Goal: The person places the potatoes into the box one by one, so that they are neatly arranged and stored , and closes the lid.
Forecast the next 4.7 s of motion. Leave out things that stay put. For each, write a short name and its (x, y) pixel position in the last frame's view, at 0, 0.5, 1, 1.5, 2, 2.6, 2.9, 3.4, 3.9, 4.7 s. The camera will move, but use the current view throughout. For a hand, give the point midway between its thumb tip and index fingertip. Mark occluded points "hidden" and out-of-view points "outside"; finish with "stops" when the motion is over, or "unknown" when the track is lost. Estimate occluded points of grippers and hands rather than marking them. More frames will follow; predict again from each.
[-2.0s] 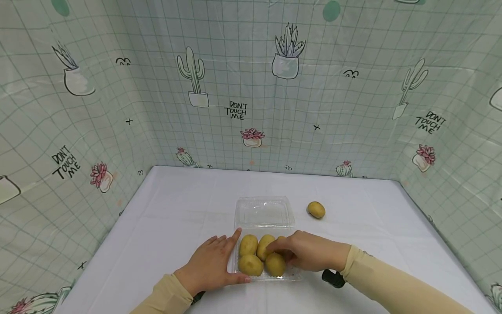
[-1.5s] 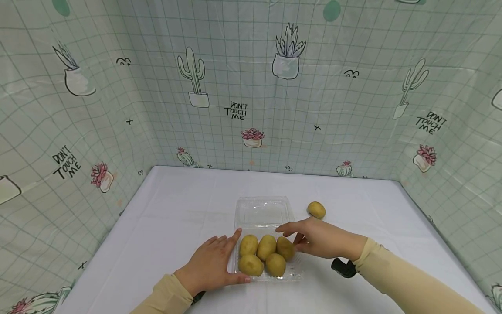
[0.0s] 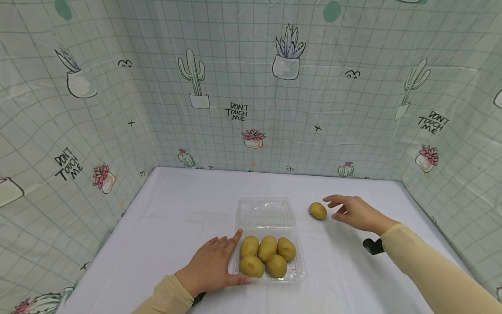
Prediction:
small yellow potato: (318, 211) (318, 211) (317, 210) (317, 211) (316, 211) (316, 212) (313, 212) (305, 222) (299, 233) (298, 246)
right hand: (328, 208) (325, 207) (319, 207) (316, 208) (314, 209) (314, 211) (312, 212) (303, 221) (296, 232) (294, 244)

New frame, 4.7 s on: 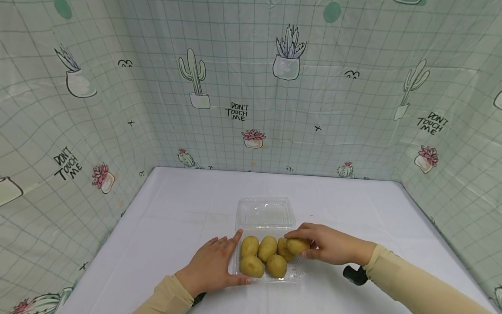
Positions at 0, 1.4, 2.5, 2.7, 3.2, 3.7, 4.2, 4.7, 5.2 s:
small yellow potato: (298, 246) (295, 258) (293, 262) (292, 264) stops
right hand: (294, 244) (293, 256) (290, 259) (289, 261) (290, 260) (290, 264) (290, 264) (290, 264) (292, 257)

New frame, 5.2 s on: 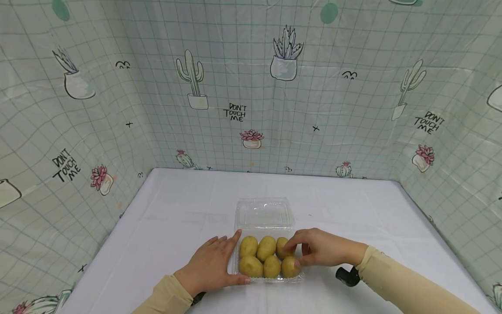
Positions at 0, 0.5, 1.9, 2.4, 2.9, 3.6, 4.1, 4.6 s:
left hand: (247, 253) (248, 249) (248, 226) (247, 221) (247, 217) (247, 212) stops
right hand: (290, 256) (292, 247) (290, 225) (292, 221) (295, 218) (297, 213) (299, 211) (301, 210)

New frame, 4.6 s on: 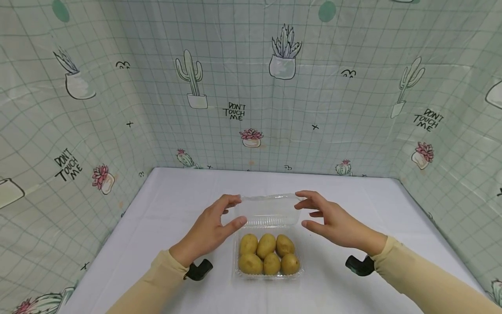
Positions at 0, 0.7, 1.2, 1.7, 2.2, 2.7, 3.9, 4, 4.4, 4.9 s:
clear plastic box with hinged lid: (268, 237) (268, 240) (268, 246) (268, 250) stops
left hand: (246, 208) (247, 213) (246, 230) (243, 250) (241, 264) (241, 254) stops
right hand: (300, 208) (302, 218) (306, 233) (308, 253) (305, 263) (305, 266) (302, 261) (302, 260) (301, 254) (301, 252)

